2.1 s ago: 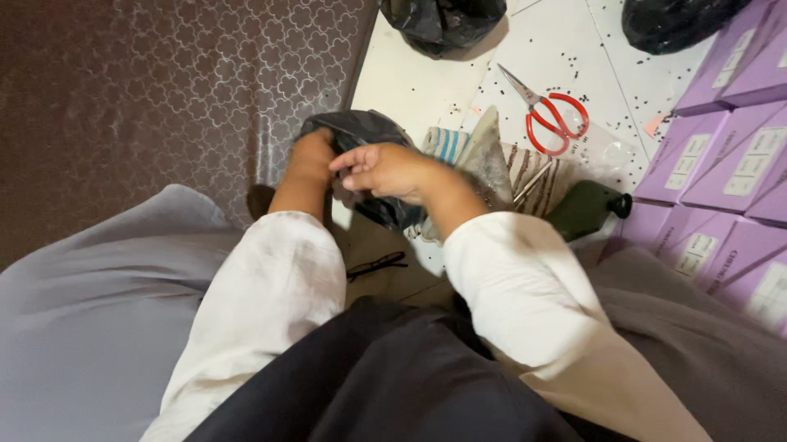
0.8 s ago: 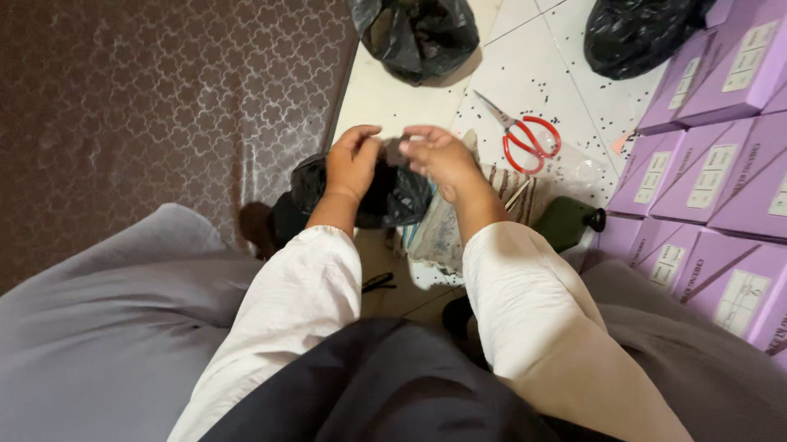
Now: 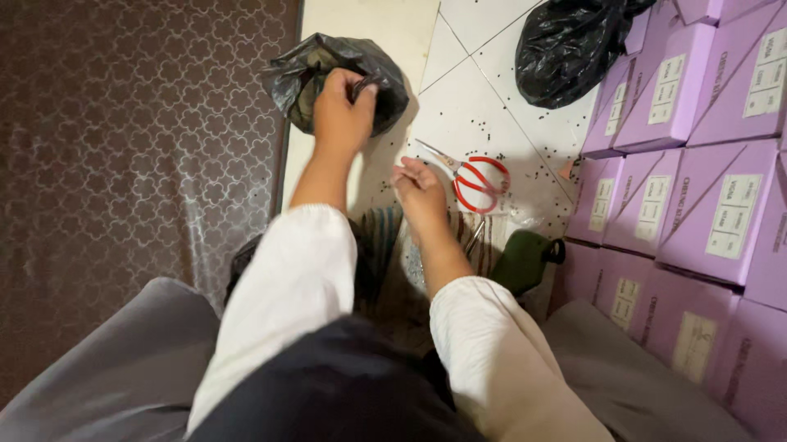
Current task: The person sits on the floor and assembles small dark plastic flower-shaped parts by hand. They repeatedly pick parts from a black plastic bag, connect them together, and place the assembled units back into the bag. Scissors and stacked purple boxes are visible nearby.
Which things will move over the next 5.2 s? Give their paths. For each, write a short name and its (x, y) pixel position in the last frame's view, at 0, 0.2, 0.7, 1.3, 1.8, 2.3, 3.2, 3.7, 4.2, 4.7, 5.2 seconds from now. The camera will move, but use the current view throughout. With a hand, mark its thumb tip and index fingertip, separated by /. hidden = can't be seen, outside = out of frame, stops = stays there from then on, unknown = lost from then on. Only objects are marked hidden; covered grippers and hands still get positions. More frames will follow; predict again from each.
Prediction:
open grey-black plastic bag: (338, 83) (333, 91) (329, 89) (313, 155) stops
dark flower-shaped piece: hidden hidden hidden hidden hidden hidden (297, 213) (344, 143) (357, 141) (366, 138) (366, 140)
left hand: (371, 96)/(361, 93) (347, 119)/(334, 112) (348, 120)/(327, 91) (315, 132)/(316, 128) (316, 246)/(319, 222) (318, 241)/(314, 235) (293, 209)/(295, 205) (341, 157)/(339, 142) (362, 152)/(365, 140) (370, 151)/(373, 135) (364, 154)/(367, 140)
right hand: (398, 177)/(402, 160) (404, 187)/(406, 174) (411, 187)/(412, 176) (437, 176)/(438, 164) (452, 222)/(453, 216) (436, 231)/(439, 227) (422, 203)/(428, 202) (362, 138)/(362, 133) (370, 148)/(372, 140) (381, 148)/(383, 142) (377, 152)/(378, 146)

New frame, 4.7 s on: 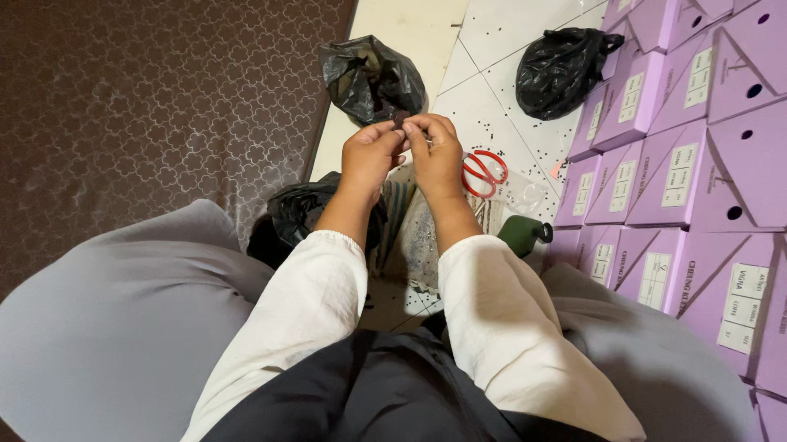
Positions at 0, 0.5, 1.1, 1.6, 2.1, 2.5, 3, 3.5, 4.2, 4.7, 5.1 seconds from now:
dark flower-shaped piece: (397, 120) (396, 123) (397, 107) (396, 116) (400, 115) (405, 120) (406, 123) (407, 126) (403, 142) (412, 134) (377, 110)
left hand: (399, 131)/(401, 122) (393, 135)/(395, 126) (388, 114)/(391, 107) (389, 115)/(392, 113) (388, 117)/(397, 110) (397, 123)/(406, 120) (398, 125)/(406, 122) (400, 128)/(406, 123) (395, 139)/(396, 135) (413, 127)/(410, 125) (375, 109)/(371, 100)
right hand: (409, 128)/(411, 124) (405, 130)/(407, 127) (405, 127)/(408, 122) (409, 126)/(412, 122) (412, 120)/(413, 119) (413, 123)/(412, 121) (414, 121)/(412, 123) (413, 124)/(423, 111) (442, 154)/(437, 153) (435, 258)/(454, 248) (436, 264)/(452, 254)

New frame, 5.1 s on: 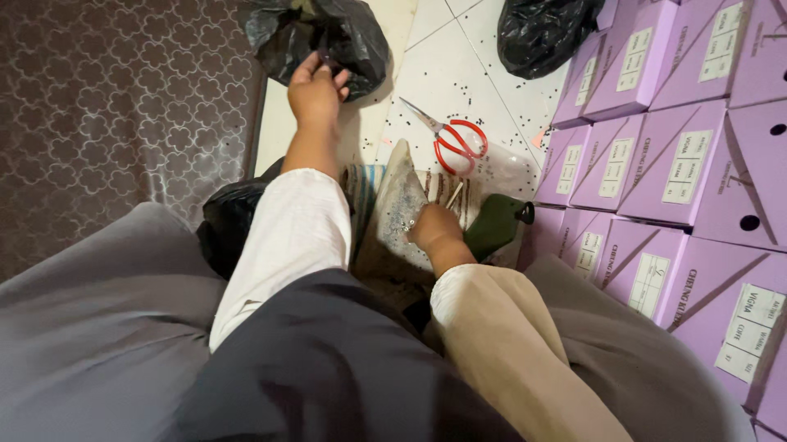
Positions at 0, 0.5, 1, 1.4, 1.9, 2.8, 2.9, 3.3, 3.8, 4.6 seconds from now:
open grey-black plastic bag: (316, 39) (316, 39) (316, 39) (316, 39) (313, 52) (312, 54) (312, 54) (314, 45) (317, 100) (338, 156)
left hand: (325, 61)/(318, 48) (287, 101)/(285, 93) (245, 163)/(259, 172) (341, 106)/(338, 99) (327, 89)/(306, 61) (307, 76)/(311, 67) (306, 79)/(308, 69) (326, 102)/(304, 78) (346, 138)/(345, 116) (282, 187)/(287, 182)
right hand: (407, 239)/(424, 226) (413, 226)/(422, 221) (405, 216)/(414, 211) (391, 215)/(404, 208) (393, 235)/(400, 228) (394, 234)/(403, 227) (395, 234)/(404, 228) (397, 233)/(406, 228) (402, 210)/(407, 210) (427, 136)/(425, 126)

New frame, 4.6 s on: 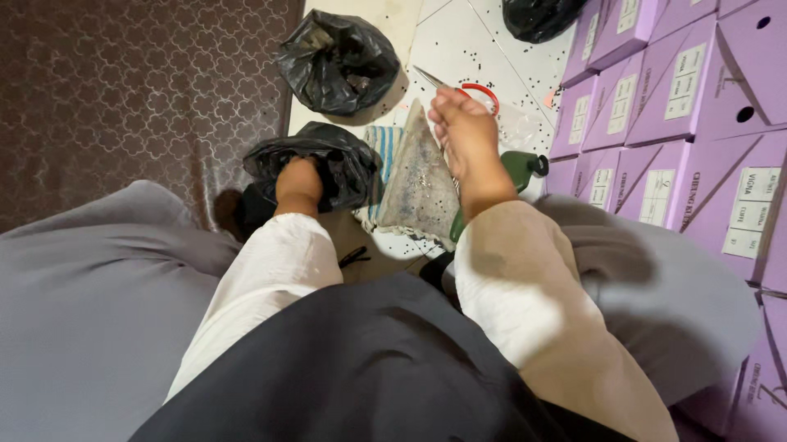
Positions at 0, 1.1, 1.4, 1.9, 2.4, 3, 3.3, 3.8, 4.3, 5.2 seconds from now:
dark flower-shaped piece: hidden hidden hidden (308, 122) (304, 5) outside outside outside outside outside
left hand: (311, 166)/(315, 163) (304, 167)/(303, 167) (295, 164)/(294, 163) (292, 124)/(307, 119) (305, 34)/outside outside outside (342, 1)/outside (347, 7)/(359, 4) outside
right hand: (440, 101)/(437, 94) (393, 91)/(391, 83) (388, 92)/(386, 85) (356, 78)/(353, 69) outside outside outside outside outside outside

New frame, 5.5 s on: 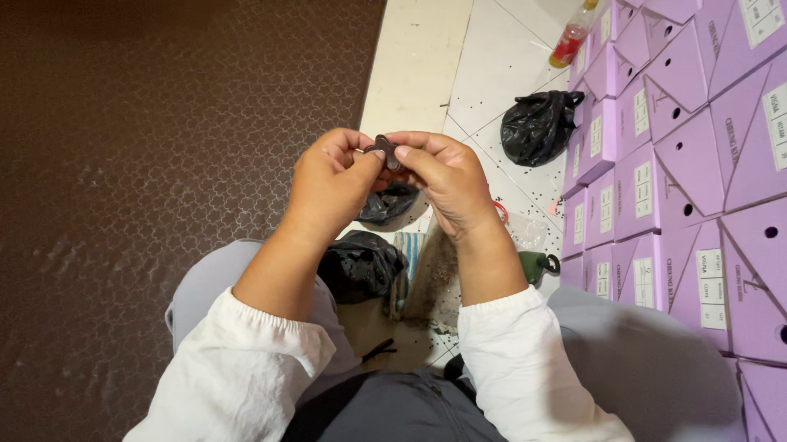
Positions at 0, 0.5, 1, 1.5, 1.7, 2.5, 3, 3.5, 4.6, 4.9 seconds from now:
dark flower-shaped piece: (385, 151) (388, 133) (391, 135) (389, 138) (388, 136) hidden hidden hidden hidden hidden
left hand: (381, 151)/(380, 148) (379, 144)/(373, 138) (376, 142)/(371, 129) (375, 144)/(375, 132) (371, 148)/(372, 133) (395, 171)/(394, 169) (380, 207)/(379, 207) (347, 197)/(347, 206) (351, 290)/(337, 271) (345, 288)/(333, 272)
right hand: (401, 151)/(389, 140) (401, 160)/(403, 147) (395, 161)/(398, 153) (392, 163)/(393, 153) (392, 159)/(395, 147) (492, 146)/(490, 143) (469, 222)/(470, 220) (457, 250)/(456, 247) (442, 292)/(444, 290) (441, 293)/(444, 292)

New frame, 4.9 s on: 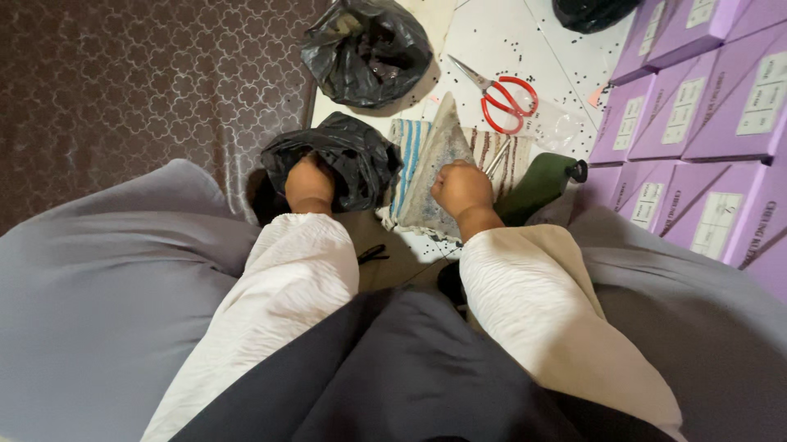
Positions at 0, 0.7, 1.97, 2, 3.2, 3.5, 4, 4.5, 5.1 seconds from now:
dark flower-shaped piece: hidden (283, 132) hidden hidden (428, 60) (437, 50) (444, 51) stops
left hand: (324, 173)/(309, 153) (292, 124)/(276, 114) (361, 87)/(355, 86) (364, 90)/(358, 87) (433, 58)/(434, 54) (439, 55)/(442, 56) (438, 62)/(445, 63) stops
right hand: (438, 184)/(441, 183) (426, 161)/(436, 158) (472, 92)/(467, 88) (473, 96)/(468, 94) (447, 68)/(444, 59) (448, 60)/(446, 51) (446, 63)/(446, 56) (449, 63)/(449, 56) (450, 60)/(457, 49)

